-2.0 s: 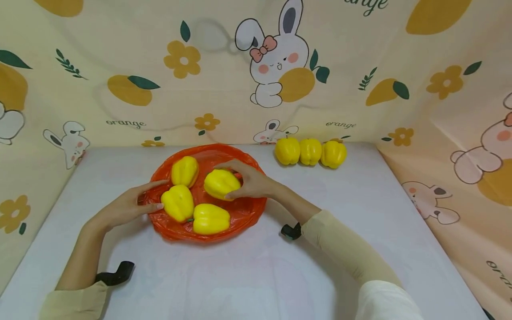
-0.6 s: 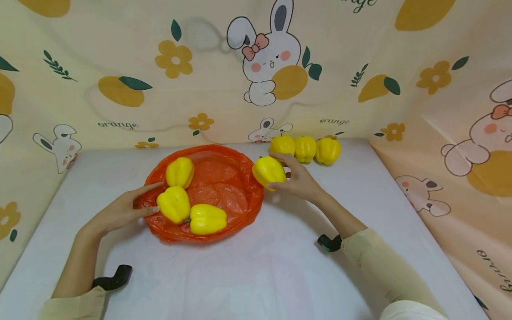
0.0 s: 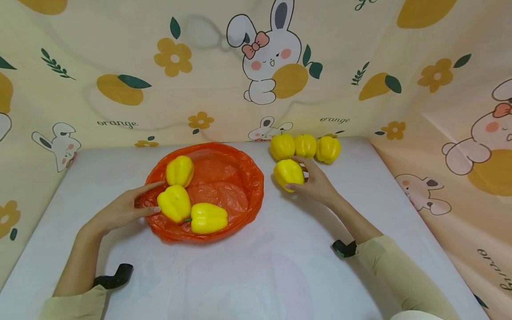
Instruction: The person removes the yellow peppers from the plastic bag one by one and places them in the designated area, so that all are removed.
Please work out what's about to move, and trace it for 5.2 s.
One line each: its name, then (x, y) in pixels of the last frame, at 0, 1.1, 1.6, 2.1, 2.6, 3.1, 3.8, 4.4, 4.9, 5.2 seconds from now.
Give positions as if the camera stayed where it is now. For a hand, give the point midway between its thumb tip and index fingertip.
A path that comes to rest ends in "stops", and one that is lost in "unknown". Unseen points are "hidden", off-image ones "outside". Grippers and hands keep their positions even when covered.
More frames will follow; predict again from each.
yellow bell pepper: (209, 218) (209, 218) (209, 218) (209, 218) (209, 218) (209, 218) (209, 219) (213, 216) (222, 204) (233, 194)
right hand: (293, 171) (297, 169) (298, 161) (278, 166) (252, 176) (230, 193) (211, 213) (214, 214) (224, 202) (237, 190)

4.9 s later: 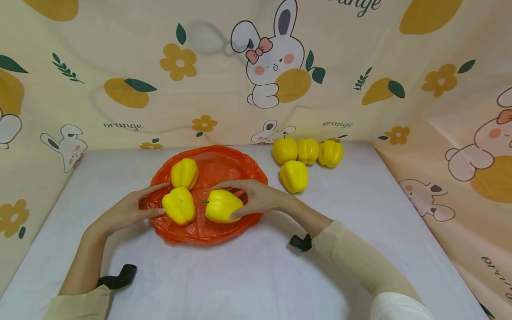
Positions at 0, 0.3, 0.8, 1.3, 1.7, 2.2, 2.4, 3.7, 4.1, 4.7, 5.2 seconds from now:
yellow bell pepper: (224, 206) (236, 196) (255, 184) (274, 172) (289, 165) (307, 161) (312, 162) (319, 173) stops
right hand: (227, 204) (239, 193) (260, 180) (279, 168) (296, 159) (314, 158) (319, 157) (326, 167) (325, 167) (326, 160) (303, 154)

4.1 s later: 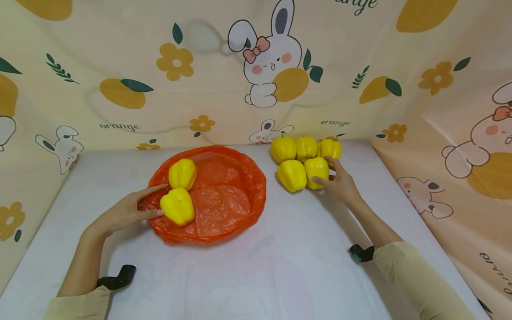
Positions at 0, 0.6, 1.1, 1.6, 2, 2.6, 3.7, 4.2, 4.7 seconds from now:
right hand: (323, 166) (324, 159) (301, 153) (268, 154) (245, 159) (222, 162) (190, 170) (189, 170) (197, 169)

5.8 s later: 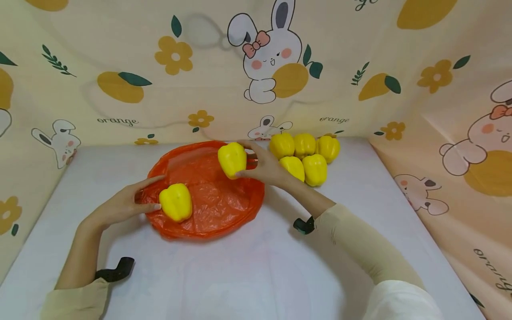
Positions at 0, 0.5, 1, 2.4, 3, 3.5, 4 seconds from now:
yellow bell pepper: (232, 160) (260, 153) (285, 149) (340, 158) (341, 169) (338, 173) (338, 172)
right hand: (240, 157) (269, 150) (295, 147) (349, 156) (350, 165) (347, 170) (346, 165)

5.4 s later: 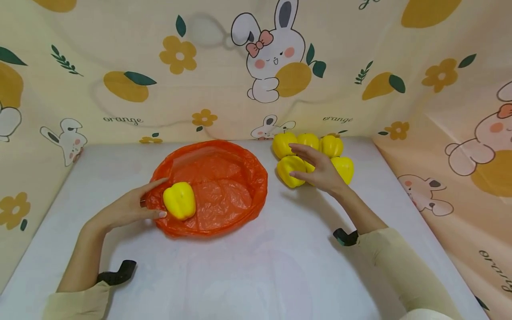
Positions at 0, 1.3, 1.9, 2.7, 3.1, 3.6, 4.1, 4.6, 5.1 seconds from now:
yellow bell pepper: (179, 201) (179, 201) (179, 201) (181, 200) (194, 193) (217, 186) (241, 183) (265, 185) (282, 191)
right hand: (294, 159) (215, 181) (192, 194) (186, 196) (199, 190) (223, 183) (248, 179) (272, 181) (291, 188)

